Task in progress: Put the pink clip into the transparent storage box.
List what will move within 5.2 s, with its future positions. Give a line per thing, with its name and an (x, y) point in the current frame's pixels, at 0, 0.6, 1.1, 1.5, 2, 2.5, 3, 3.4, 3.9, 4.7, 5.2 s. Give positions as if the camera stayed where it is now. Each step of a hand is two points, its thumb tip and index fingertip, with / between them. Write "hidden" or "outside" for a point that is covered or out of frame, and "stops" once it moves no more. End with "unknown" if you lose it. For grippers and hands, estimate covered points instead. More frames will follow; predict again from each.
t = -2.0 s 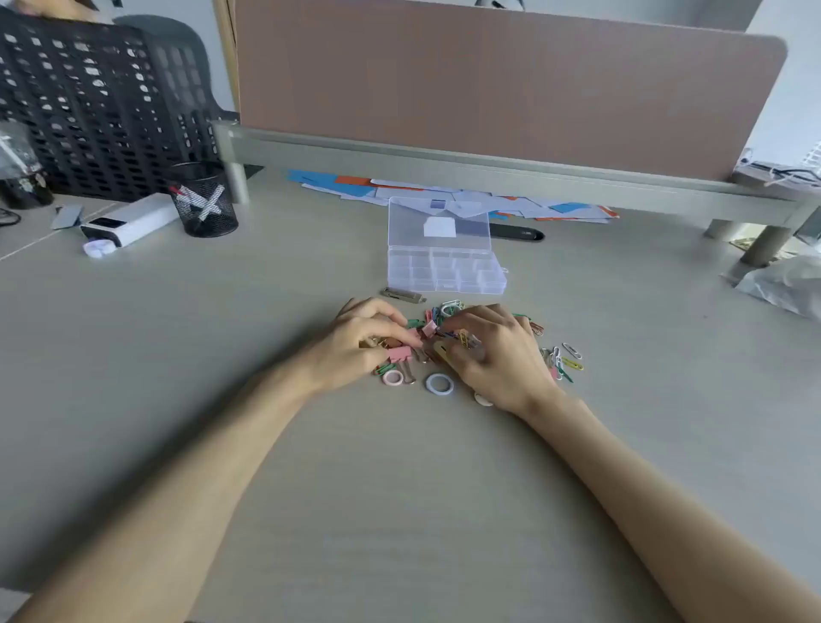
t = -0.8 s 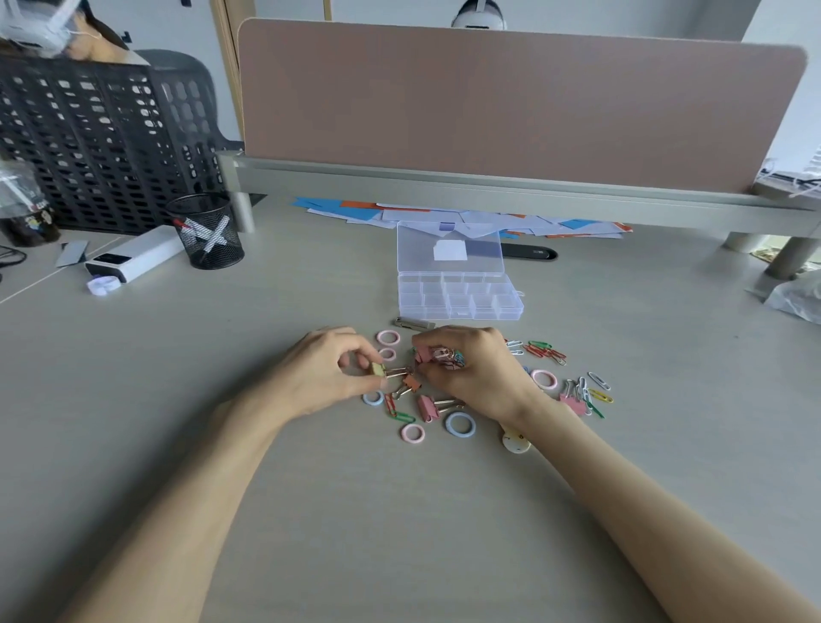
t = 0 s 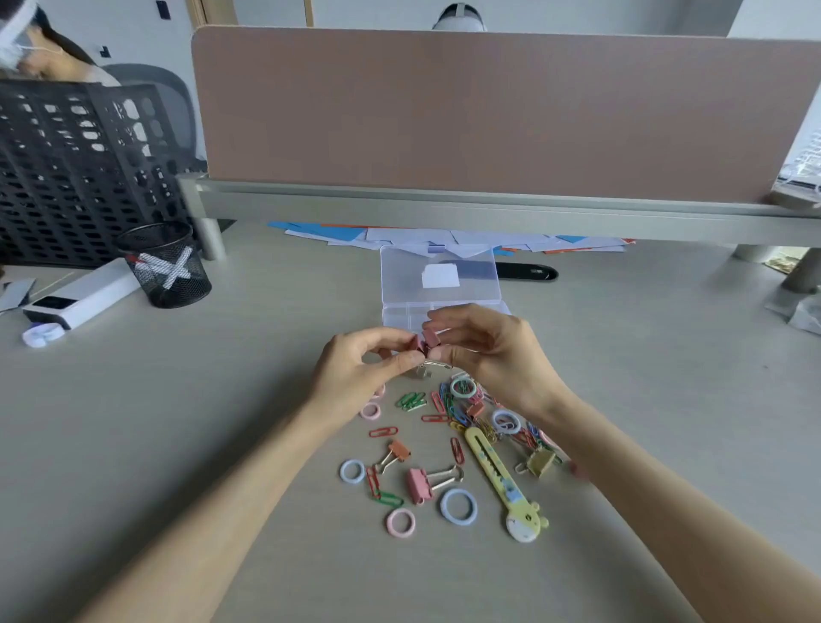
small pink binder clip: (431, 338) (433, 296) (436, 299) (425, 300) (417, 306) (412, 319) (419, 325) stops
small pink binder clip: (416, 344) (401, 314) (403, 318) (396, 317) (388, 320) (389, 321) (395, 325) stops
large pink binder clip: (419, 484) (419, 484) (419, 484) (419, 484) (419, 484) (419, 484) (419, 484) (422, 471) (424, 454) (441, 421) (464, 418)
large pink binder clip: (589, 473) (589, 473) (589, 473) (589, 473) (589, 473) (589, 473) (589, 473) (586, 456) (583, 435) (505, 417) (477, 419)
left hand: (418, 354)/(420, 341) (402, 320)/(403, 312) (405, 327)/(402, 314) (394, 323)/(396, 315) (379, 322)/(389, 321) (364, 321)/(384, 312) (366, 354)/(397, 343) (445, 502)/(416, 462) (437, 474)/(418, 455) (454, 439)/(443, 420) (478, 438)/(462, 416)
right hand: (432, 354)/(432, 324) (433, 301)/(433, 284) (440, 306)/(436, 288) (427, 302)/(426, 292) (423, 309)/(418, 308) (427, 321)/(416, 318) (447, 342)/(424, 338) (515, 413)/(483, 406) (587, 489)/(562, 456) (508, 445)/(508, 428) (483, 443)/(475, 410)

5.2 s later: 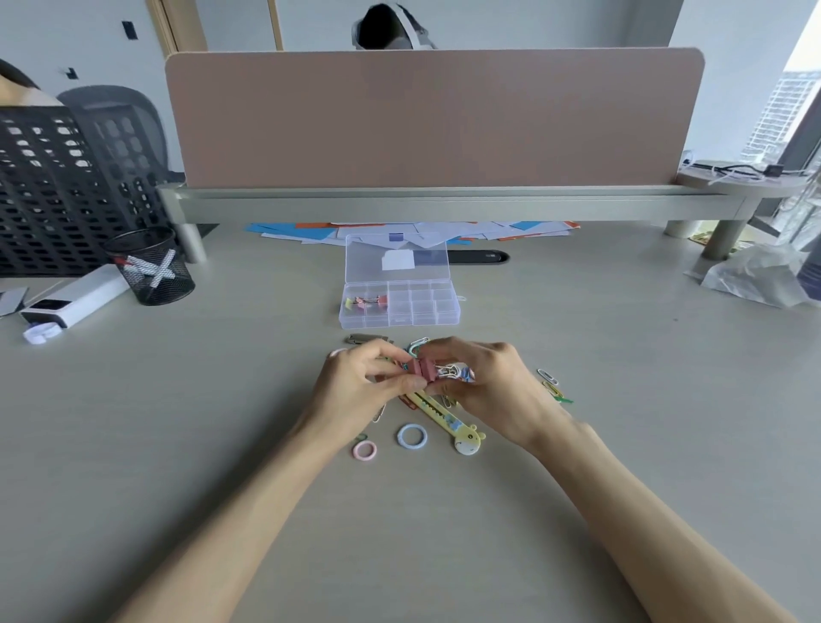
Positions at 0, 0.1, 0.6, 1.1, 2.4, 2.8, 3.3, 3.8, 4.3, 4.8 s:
large pink binder clip: (416, 367) (422, 368) (468, 338) (467, 338) (362, 281) (372, 298) (371, 301) stops
large pink binder clip: (428, 370) (432, 370) (476, 341) (476, 342) (367, 285) (376, 300) (375, 305) stops
large yellow binder clip: (450, 399) (451, 398) (455, 391) (455, 367) (343, 305) (344, 306) hidden hidden hidden hidden
left hand: (426, 380)/(413, 365) (427, 379)/(416, 361) (453, 400)/(464, 376) (460, 383)/(453, 361) (366, 308)/(363, 298) (367, 312)/(363, 311) (352, 308)/(360, 308) (360, 312)/(363, 313) stops
right hand: (431, 385)/(422, 358) (431, 383)/(431, 358) (476, 353)/(478, 342) (477, 357)/(479, 344) (368, 291)/(361, 282) (373, 308)/(373, 300) (385, 308)/(370, 309) (387, 311)/(375, 314) (386, 310)/(374, 310) (383, 316)/(372, 310)

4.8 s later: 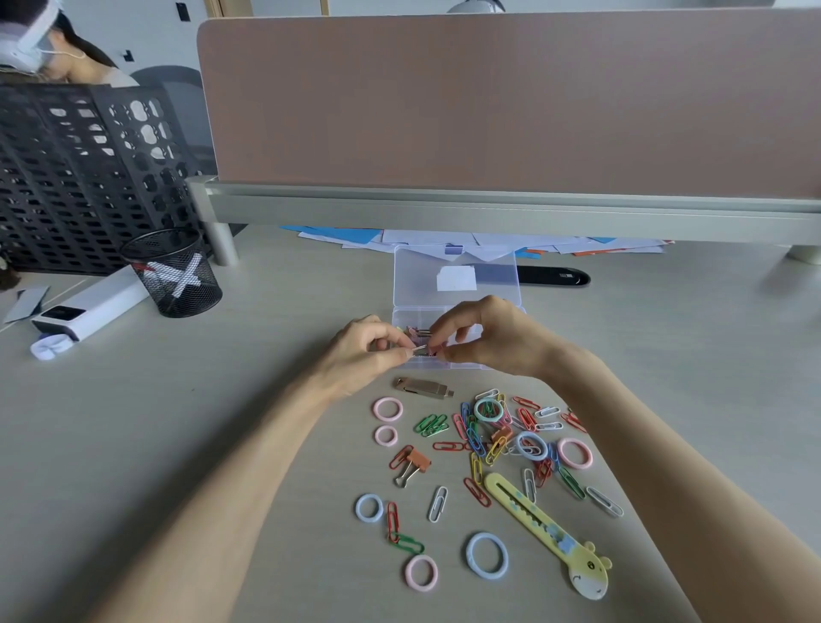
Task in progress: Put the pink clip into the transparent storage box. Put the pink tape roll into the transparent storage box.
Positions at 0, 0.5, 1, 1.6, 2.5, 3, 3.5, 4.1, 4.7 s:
orange binder clip: (418, 461) (418, 461) (418, 461) (410, 453) (444, 362) (443, 353) (445, 344) (449, 340) (441, 344)
orange binder clip: (500, 434) (500, 434) (500, 434) hidden hidden (474, 365) (463, 341) stops
medium blue tape roll: (531, 446) (531, 446) (531, 446) (503, 455) (461, 462) stops
left hand: (410, 350)/(414, 350) (385, 331)/(403, 337) (394, 377)/(416, 380) (431, 475)/(413, 453) (444, 370)/(452, 349) (431, 356)/(441, 348) (434, 350)/(450, 339) (455, 339)/(464, 332) (428, 328)/(454, 315)
right hand: (440, 356)/(428, 349) (432, 354)/(421, 353) (493, 371)/(479, 373) (508, 466)/(483, 441) (472, 424)/(475, 412) (472, 370)/(469, 366) (466, 347)/(461, 331) (473, 340)/(471, 338) (462, 341)/(465, 337)

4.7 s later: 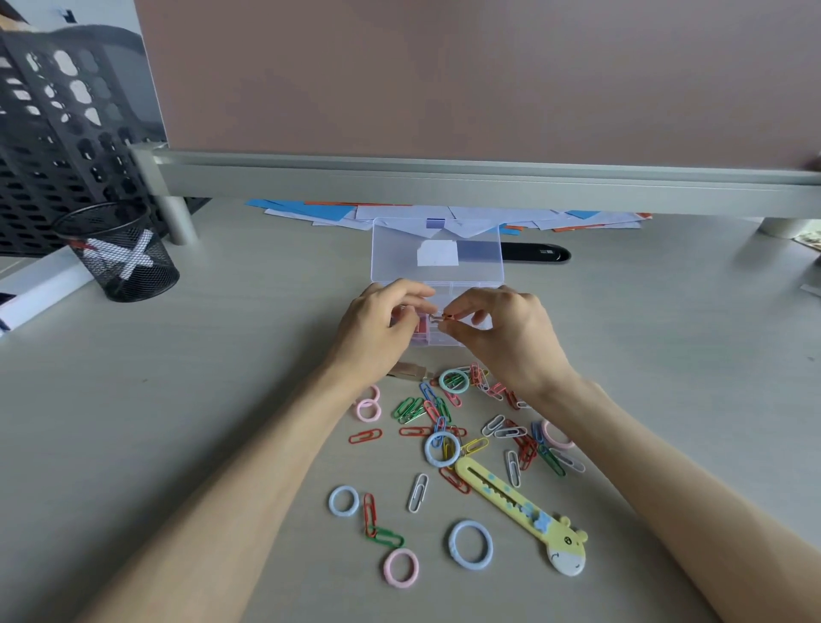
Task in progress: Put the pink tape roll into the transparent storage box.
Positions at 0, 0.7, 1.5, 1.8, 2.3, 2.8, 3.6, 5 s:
orange binder clip: (445, 317) (448, 326) (455, 336) stops
large pink tape roll: (557, 434) (557, 434) hidden hidden hidden (549, 427) (536, 432) (485, 536)
medium pink tape roll: (369, 394) (369, 394) (369, 394) (369, 394) (377, 399) (409, 399) (409, 401) (477, 534)
left hand: (405, 307)/(433, 292) (398, 310)/(432, 296) (355, 383)/(394, 373) (358, 393)/(383, 380) (382, 396)/(388, 385) (392, 404)/(397, 387) (407, 417)/(402, 415) (445, 440)/(443, 438)
right hand: (442, 320)/(445, 315) (464, 320)/(446, 319) (514, 423)/(482, 415) (564, 413)/(542, 396) (543, 416)/(488, 389) (549, 431)/(545, 406) (549, 431)/(522, 420) (475, 528)/(464, 529)

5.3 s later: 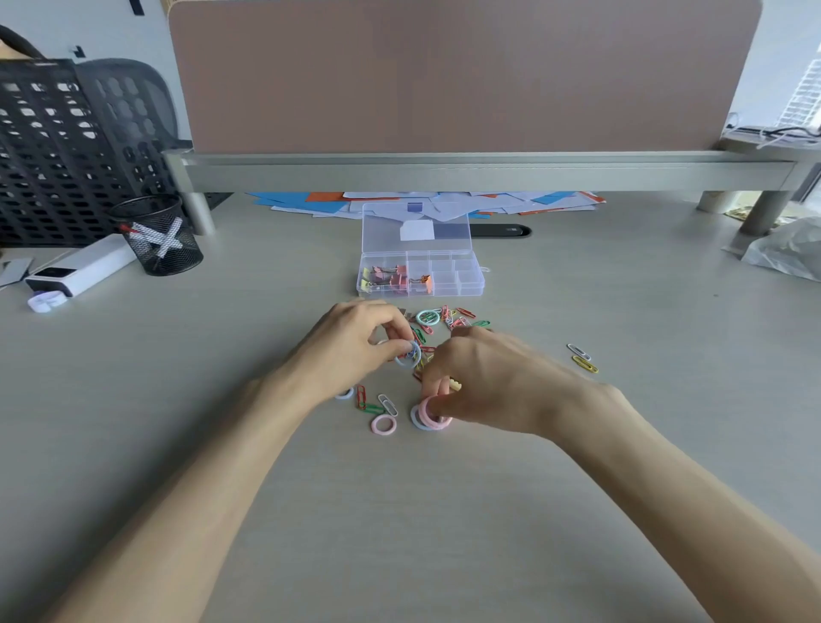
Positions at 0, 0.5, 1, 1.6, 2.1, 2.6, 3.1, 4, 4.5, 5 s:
large pink tape roll: (435, 412) (446, 360) (464, 341) (454, 291) (480, 261) (471, 273) (472, 277) (473, 281) (480, 275) (478, 273)
large blue tape roll: (423, 416) (438, 355) (455, 336) (448, 290) (473, 261) (467, 274) (468, 278) (476, 283) stops
medium blue tape roll: (408, 353) (422, 341) (431, 317) (440, 294) hidden hidden hidden hidden hidden hidden
pale blue-white tape roll: (428, 317) (428, 317) (431, 316) (438, 296) hidden hidden hidden hidden hidden hidden
left hand: (411, 344)/(410, 342) (427, 334)/(424, 336) (428, 317)/(433, 319) (439, 285)/(433, 289) (437, 260)/(440, 266) (432, 261)/(440, 264) (431, 263)/(437, 267) (437, 269)/(447, 270) (453, 280)/(476, 271) (454, 280)/(476, 270)
right hand: (424, 400)/(424, 402) (447, 355)/(440, 353) (464, 336)/(457, 333) (461, 287)/(448, 283) (487, 255)/(472, 257) (479, 266)/(460, 272) (470, 276)/(464, 272) (475, 262)/(463, 268) (508, 267)/(475, 277) (487, 271)/(473, 274)

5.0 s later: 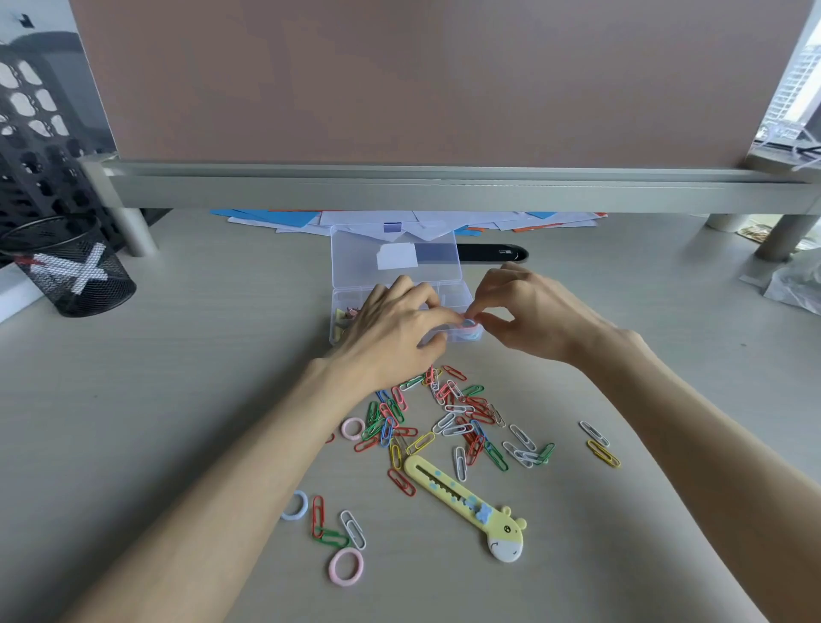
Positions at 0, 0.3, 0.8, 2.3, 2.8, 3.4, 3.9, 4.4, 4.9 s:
large pink tape roll: (470, 322) (468, 322) hidden (457, 357) (457, 357) (457, 357) (457, 357) (457, 357) hidden
small pink tape roll: (353, 429) (353, 429) (353, 429) (350, 453) (345, 542) (343, 543) (343, 511) (364, 443) (382, 385)
pink tape roll: (345, 566) (345, 566) (345, 566) (345, 566) (340, 569) (342, 548) (342, 513) (351, 501) (378, 387)
small blue tape roll: (295, 505) (295, 505) (295, 505) (292, 480) (285, 471) (291, 460) (294, 448) (307, 448) (357, 382)
left hand: (440, 330)/(467, 316) (438, 329)/(463, 311) (380, 371)/(401, 371) (294, 467)/(306, 467) (299, 478)/(290, 483) (302, 469)/(296, 468) (306, 453)/(292, 459) (317, 455)/(305, 460) (369, 397)/(363, 395)
right hand: (480, 316)/(464, 319) (484, 313)/(463, 315) (442, 368)/(423, 371) (343, 479)/(343, 466) (318, 595)/(312, 567) (322, 569)/(320, 567) (325, 530)/(339, 525) (337, 523)/(356, 508) (378, 394)/(388, 395)

